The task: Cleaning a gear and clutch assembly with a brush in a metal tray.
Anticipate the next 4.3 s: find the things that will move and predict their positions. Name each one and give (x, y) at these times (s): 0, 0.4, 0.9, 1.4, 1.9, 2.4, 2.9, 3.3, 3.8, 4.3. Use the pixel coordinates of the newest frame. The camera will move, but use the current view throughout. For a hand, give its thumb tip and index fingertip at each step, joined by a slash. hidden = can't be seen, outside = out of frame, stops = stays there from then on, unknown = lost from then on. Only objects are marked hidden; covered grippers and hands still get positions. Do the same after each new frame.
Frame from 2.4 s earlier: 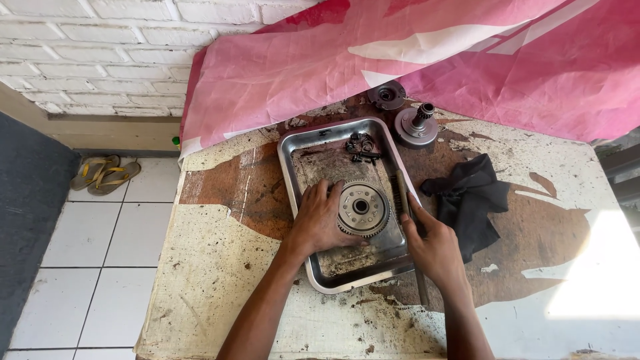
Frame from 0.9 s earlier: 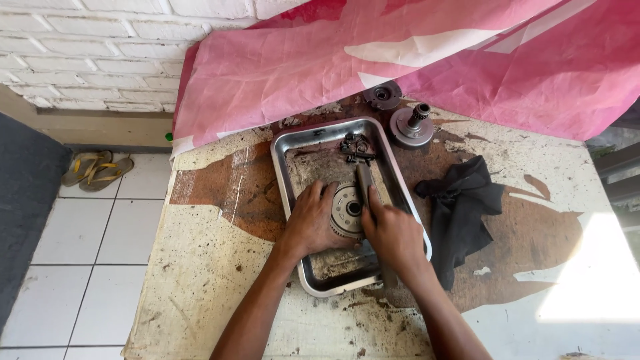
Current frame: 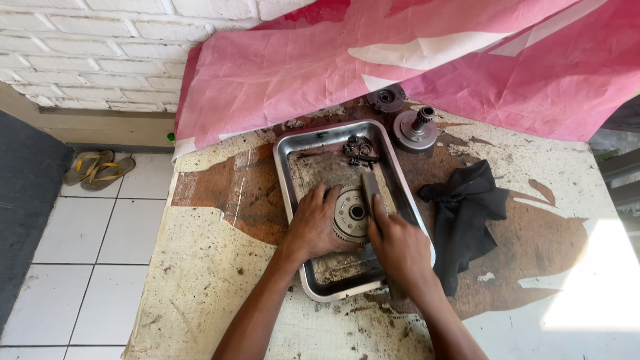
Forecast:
long-handled wire brush: (384, 241) (385, 233) (385, 248) (387, 255) (388, 245) (393, 246) (391, 235) (389, 231) (385, 226) (389, 242)
right hand: (369, 222)/(374, 196) (372, 220)/(376, 196) (372, 235)/(377, 209) (377, 240)/(383, 216) (381, 249)/(388, 211) (385, 241)/(387, 214) (380, 223)/(381, 201) (374, 223)/(375, 200) (373, 221)/(373, 197) (374, 233)/(374, 209)

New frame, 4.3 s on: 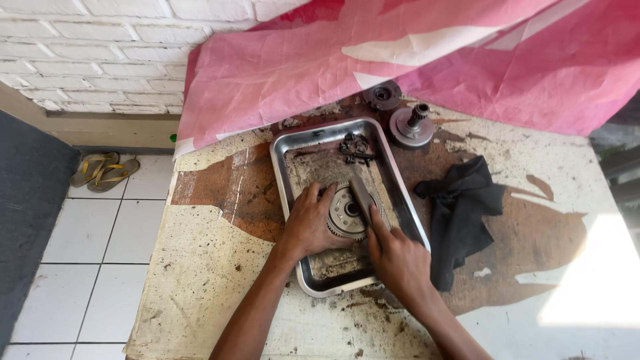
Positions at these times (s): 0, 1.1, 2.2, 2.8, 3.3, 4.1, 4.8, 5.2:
long-handled wire brush: (383, 240) (379, 227) (384, 241) (384, 239) (381, 227) (382, 227) (383, 244) (381, 246)
left hand: (356, 242)/(335, 186) (356, 249)/(334, 182) (352, 246)/(334, 189) (352, 244)/(335, 188) (352, 244)/(342, 200) (351, 240)/(334, 193) (355, 254)/(331, 185) (354, 251)/(331, 185)
right hand: (369, 231)/(369, 207) (366, 217)/(370, 193) (370, 234)/(373, 207) (373, 232)/(374, 206) (369, 222)/(371, 200) (373, 223)/(374, 201) (372, 235)/(380, 212) (375, 238)/(381, 214)

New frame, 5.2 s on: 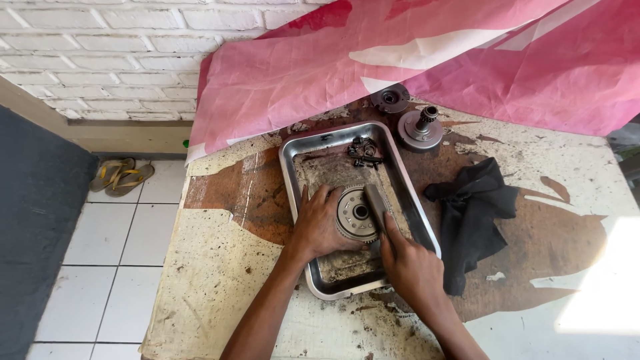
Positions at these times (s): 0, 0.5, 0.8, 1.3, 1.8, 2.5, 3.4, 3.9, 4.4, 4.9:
long-handled wire brush: (392, 245) (393, 235) (395, 242) (399, 245) (412, 227) (389, 226) (393, 216) (428, 207) (398, 222) (420, 251)
right hand: (385, 238)/(391, 212) (381, 227)/(383, 203) (388, 237)/(389, 212) (389, 234)/(393, 209) (402, 225)/(399, 200) (377, 217)/(376, 193) (382, 206)/(382, 186) (433, 200)/(418, 191) (389, 210)/(386, 190) (408, 247)/(412, 206)

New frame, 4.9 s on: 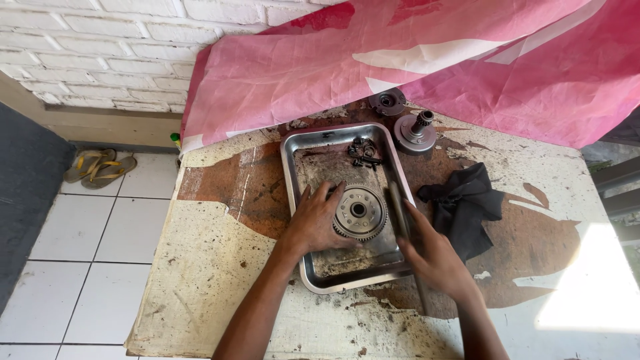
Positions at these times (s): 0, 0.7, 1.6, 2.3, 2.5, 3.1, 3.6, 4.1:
long-handled wire brush: (410, 248) (429, 217) (427, 232) (428, 229) (428, 238) (434, 223) (421, 211) (417, 197)
right hand: (399, 244)/(403, 205) (385, 215)/(373, 192) (379, 217)/(372, 203) (382, 209)/(377, 194) (376, 224)/(372, 207) (394, 209)/(388, 190) (376, 192)/(379, 198) (371, 181)/(388, 175)

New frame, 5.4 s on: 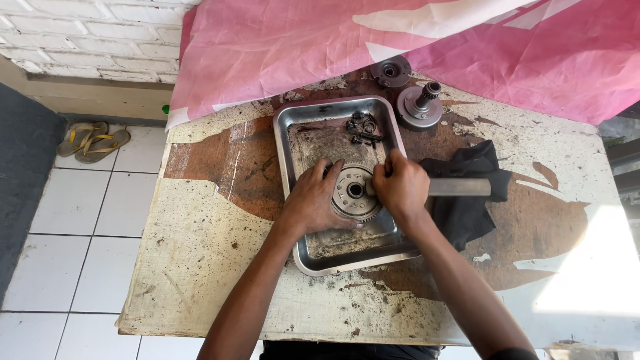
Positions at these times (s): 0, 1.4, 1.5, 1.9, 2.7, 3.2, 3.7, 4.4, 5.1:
long-handled wire brush: (429, 187) (426, 188) (428, 200) (431, 192) (423, 197) (424, 189) (430, 180) (428, 183) (431, 177)
left hand: (355, 228)/(341, 164) (357, 227)/(341, 163) (354, 226)/(341, 161) (357, 228)/(342, 164) (355, 226)/(341, 162) (356, 226)/(342, 162) (357, 226)/(343, 165) (356, 224)/(342, 163) (371, 200)/(346, 167)
right hand: (379, 168)/(391, 173) (379, 163)/(388, 169) (382, 178)/(392, 183) (386, 169)/(394, 174) (378, 172)/(388, 181) (375, 165)/(380, 174) (385, 151)/(389, 159) (372, 166)/(380, 169) (388, 161)/(396, 164)

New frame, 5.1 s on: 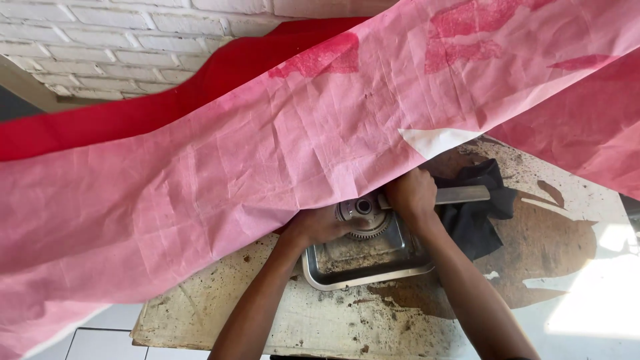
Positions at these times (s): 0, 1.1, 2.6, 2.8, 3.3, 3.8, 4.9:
long-handled wire brush: (434, 196) (418, 202) (423, 202) (427, 191) (427, 189) (416, 189) (429, 177)
pink and white banner: (350, 115) (377, 47) (403, 54) stops
left hand: (375, 217)/(351, 184) (242, 87)/(229, 77) (360, 236)/(343, 181) stops
right hand: (392, 179)/(400, 182) (377, 177)/(382, 192) (374, 182)/(379, 188) (384, 168)/(386, 176) (379, 175)/(382, 180) (365, 185)/(371, 189) (376, 169)/(381, 173)

